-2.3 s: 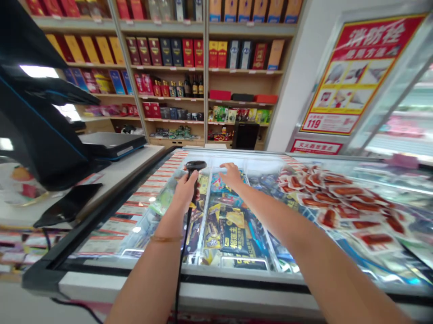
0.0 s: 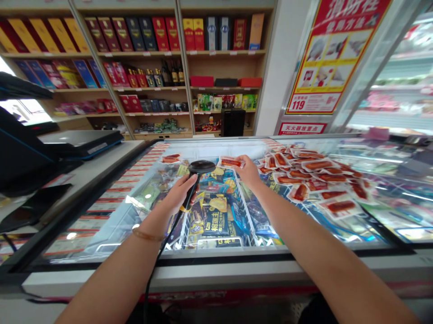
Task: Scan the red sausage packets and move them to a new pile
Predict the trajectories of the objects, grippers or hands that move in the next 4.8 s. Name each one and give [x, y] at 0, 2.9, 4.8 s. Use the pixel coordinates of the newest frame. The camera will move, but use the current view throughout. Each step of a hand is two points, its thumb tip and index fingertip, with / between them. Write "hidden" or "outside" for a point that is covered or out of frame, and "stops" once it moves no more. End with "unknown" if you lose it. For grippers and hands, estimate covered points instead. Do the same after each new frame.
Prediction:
black handheld barcode scanner: [201, 169] [198, 166] [142, 156]
red sausage packet: [230, 162] [164, 165] [164, 165]
left hand: [199, 176]/[199, 183] [198, 172]/[197, 177] [149, 161]/[152, 167]

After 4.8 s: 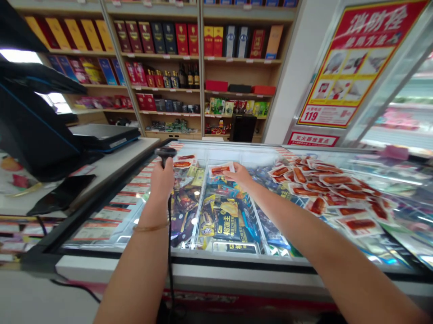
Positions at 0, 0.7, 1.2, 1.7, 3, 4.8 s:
black handheld barcode scanner: [166, 154] [150, 156] [208, 164] [216, 168] [225, 173] [210, 162]
red sausage packet: [221, 169] [190, 158] stops
red sausage packet: hidden hidden hidden hidden [241, 166] [179, 165]
left hand: [173, 160]/[173, 165] [158, 158]/[161, 162] [206, 166]/[208, 174] [215, 172]/[213, 178] [223, 179]/[221, 184] [209, 168]/[208, 175]
right hand: [222, 173]/[225, 168] [187, 165]/[195, 157] [276, 167]/[272, 158] unknown

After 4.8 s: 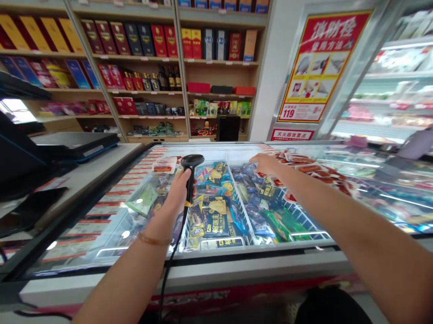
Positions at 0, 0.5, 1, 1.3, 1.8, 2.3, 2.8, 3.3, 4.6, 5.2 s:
black handheld barcode scanner: [191, 163] [201, 168] [208, 172] [210, 172] [210, 172] [212, 174] [168, 167] [126, 160] [198, 168] [209, 172]
red sausage packet: hidden [235, 173] [232, 170] [234, 165] [232, 166] [230, 166] [174, 171] [154, 164] [163, 168] [163, 168]
left hand: [190, 169]/[191, 176] [201, 174]/[198, 181] [207, 180]/[204, 184] [206, 181]/[207, 183] [206, 181]/[207, 183] [208, 182]/[208, 187] unknown

